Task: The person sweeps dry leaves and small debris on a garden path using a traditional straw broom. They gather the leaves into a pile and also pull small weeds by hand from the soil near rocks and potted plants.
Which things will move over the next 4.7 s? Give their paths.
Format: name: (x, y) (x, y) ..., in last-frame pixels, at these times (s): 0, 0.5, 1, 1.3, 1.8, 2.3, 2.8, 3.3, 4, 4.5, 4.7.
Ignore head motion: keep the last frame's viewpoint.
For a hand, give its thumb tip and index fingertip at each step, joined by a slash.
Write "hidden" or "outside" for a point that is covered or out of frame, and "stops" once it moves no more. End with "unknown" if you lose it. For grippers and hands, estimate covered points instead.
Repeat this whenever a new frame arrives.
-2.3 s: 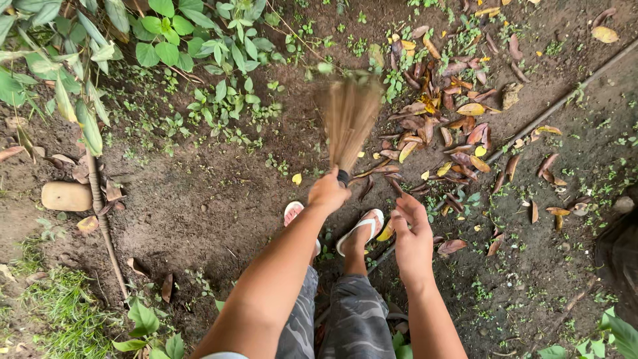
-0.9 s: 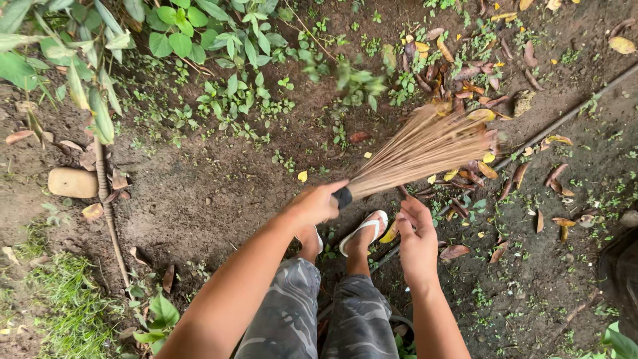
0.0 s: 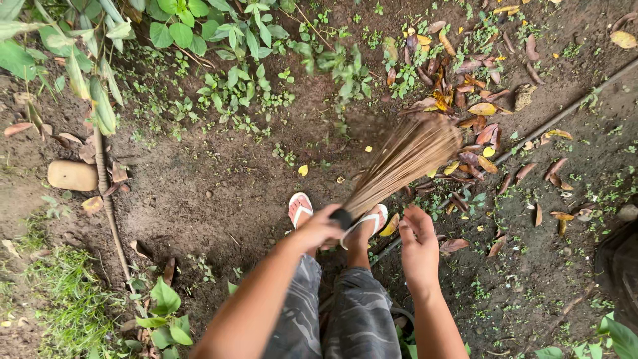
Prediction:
straw broom with black band: (394, 168) (260, 197) (357, 199) (282, 188) (416, 204) (293, 149) (457, 161) (389, 72) (484, 91) (447, 93) (495, 134)
left hand: (343, 237)/(342, 207) (300, 240)/(279, 231) (333, 274)/(326, 243) (307, 257)/(286, 235) (376, 271)/(372, 238) (335, 201)/(317, 195) (427, 223)/(412, 193) (408, 145)/(380, 117) (408, 147)/(406, 118) (438, 160)/(422, 129) (440, 171)/(437, 144)
right hand: (404, 222)/(409, 209) (390, 224)/(394, 207) (387, 220)/(392, 205) (385, 221)/(390, 206) (402, 226)/(420, 205) (422, 200)/(431, 184) (482, 178)/(489, 166) (505, 162)/(510, 150) (515, 152)/(516, 141) (513, 168)/(515, 157) (520, 178)/(524, 161)

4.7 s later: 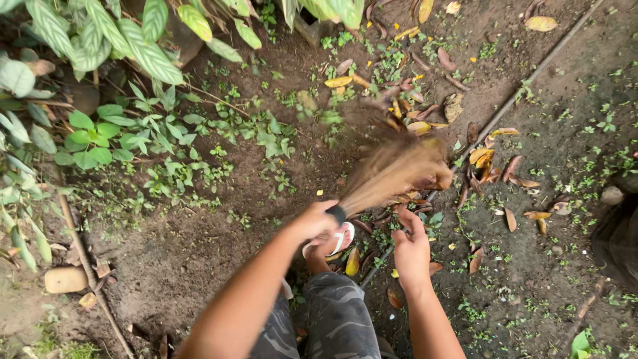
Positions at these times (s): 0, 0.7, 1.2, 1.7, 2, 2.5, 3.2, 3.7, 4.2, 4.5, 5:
straw broom with black band: (384, 179) (336, 114) (421, 129) (383, 100) (453, 135) (360, 27) outside (434, 29) (386, 10) (423, 76) (397, 38)
left hand: (333, 231)/(335, 200) (359, 172)/(343, 156) (330, 156)/(342, 138) (362, 154)/(360, 133) (350, 135)/(368, 122) (351, 102)/(344, 76) (371, 36)/(366, 2) (365, 40)/(369, 25) (372, 84)/(359, 50) (363, 101)/(365, 91) (376, 92)/(370, 82)
right hand: (395, 232)/(400, 211) (430, 209)/(437, 193) (444, 169)/(452, 156) (442, 160)/(452, 151) (439, 156)/(452, 146) (446, 148)/(461, 137) (449, 142)/(464, 133) (454, 117)/(471, 109) (455, 123)/(467, 116) (456, 135)/(472, 124) (459, 158)/(473, 149)

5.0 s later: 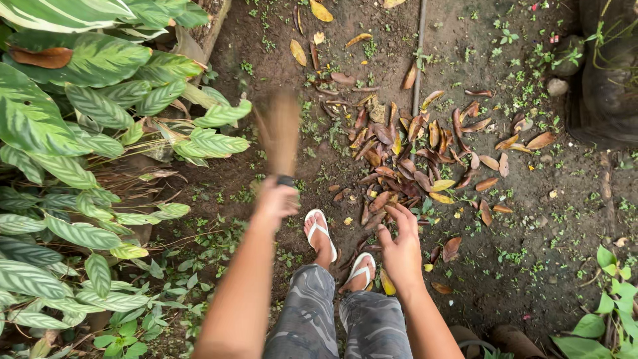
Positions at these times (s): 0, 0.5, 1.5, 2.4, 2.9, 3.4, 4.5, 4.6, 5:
straw broom with black band: (282, 140) (398, 197) (456, 249) (455, 261) (346, 256) (530, 297) (594, 107) (628, 75) outside
left hand: (295, 192)/(287, 180) (318, 244)/(328, 219) (386, 304)/(384, 272) (390, 330)/(389, 296) (375, 311)/(361, 296) outside/(459, 319) (382, 184)/(480, 132) (389, 153)/(488, 89) outside
right hand: (382, 226)/(390, 207) (412, 245)/(420, 226) (470, 300)/(476, 282) (463, 313)/(469, 295) (459, 314)/(464, 294) (480, 323)/(486, 303) (599, 132)/(519, 117) (617, 99)/(536, 88) outside

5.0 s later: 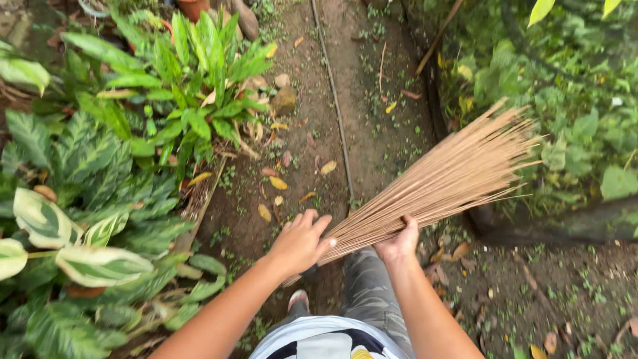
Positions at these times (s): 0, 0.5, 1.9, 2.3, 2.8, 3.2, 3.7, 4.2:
straw broom with black band: (419, 194) (424, 77) outside outside outside outside outside outside
left hand: (334, 243)/(328, 217) (392, 92)/(394, 108) outside outside outside outside outside outside
right hand: (404, 214)/(386, 205) (414, 105)/(389, 110) outside outside outside outside outside outside

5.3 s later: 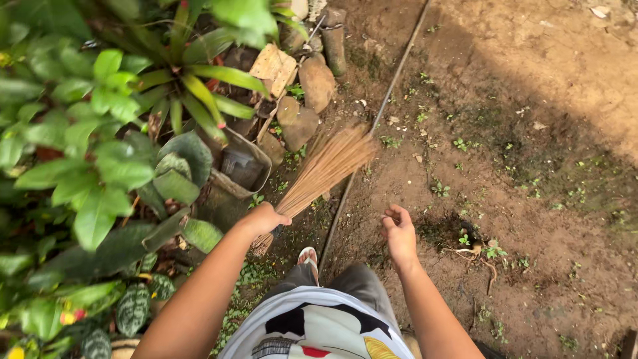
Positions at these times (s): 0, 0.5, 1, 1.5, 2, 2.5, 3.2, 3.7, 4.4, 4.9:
straw broom with black band: (315, 179) (300, 158) (324, 150) (361, 140) (336, 181) (340, 196) (319, 262) (333, 188) (312, 237) (280, 246)
left hand: (288, 223)/(272, 219) (276, 207)/(269, 207) (337, 180)/(327, 183) (390, 144)/(389, 148) (352, 189)/(353, 188) (367, 192)/(362, 193) (344, 256)/(338, 256) (339, 199)/(340, 198) (336, 225)/(330, 230) (287, 267)/(286, 265)
right hand: (386, 218)/(390, 206) (367, 154)/(366, 145) (368, 87)/(362, 79) (370, 93)/(359, 91) (363, 122)/(353, 121) (362, 134)/(352, 135) (360, 150)/(350, 151) (348, 163)/(338, 164) (323, 176)/(314, 176) (311, 206)/(302, 207)

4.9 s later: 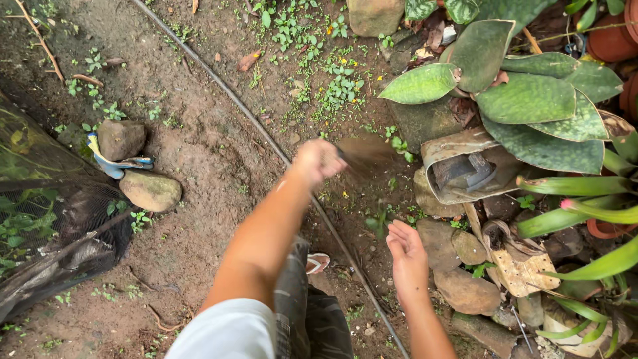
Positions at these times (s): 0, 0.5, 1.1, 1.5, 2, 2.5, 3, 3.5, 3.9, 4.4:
straw broom with black band: (356, 157) (287, 114) (234, 90) (285, 72) (248, 36) (300, 75) (164, 22) (287, 148) (184, 72) (233, 160)
left hand: (330, 147)/(331, 148) (279, 158)/(280, 148) (213, 107)/(218, 107) (274, 99)/(278, 97) (214, 51)/(218, 50) (274, 92)/(277, 92) (167, 57)/(171, 53) (258, 163)/(264, 163) (172, 115)/(178, 108) (189, 175)/(199, 173)
right hand: (391, 238)/(394, 223) (376, 219)/(379, 205) (362, 203)/(364, 188) (366, 186)/(368, 173) (368, 167)/(369, 154) (357, 146)/(358, 132) (345, 156)/(349, 140) (334, 167)/(336, 152) (338, 178)/(342, 163) (324, 179)/(327, 163)

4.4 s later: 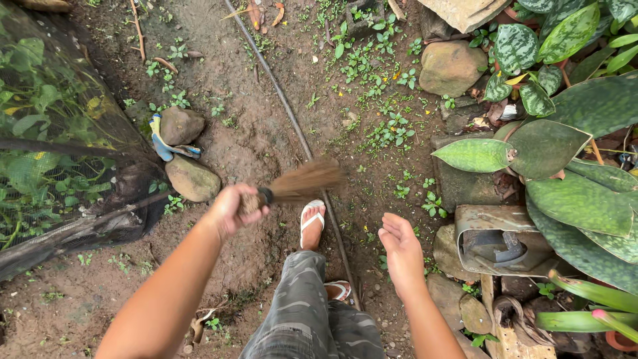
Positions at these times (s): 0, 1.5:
straw broom with black band: (294, 184) (364, 200)
left hand: (254, 189)/(260, 188) (345, 229)/(345, 221)
right hand: (382, 232)/(386, 216) (411, 267)/(411, 254)

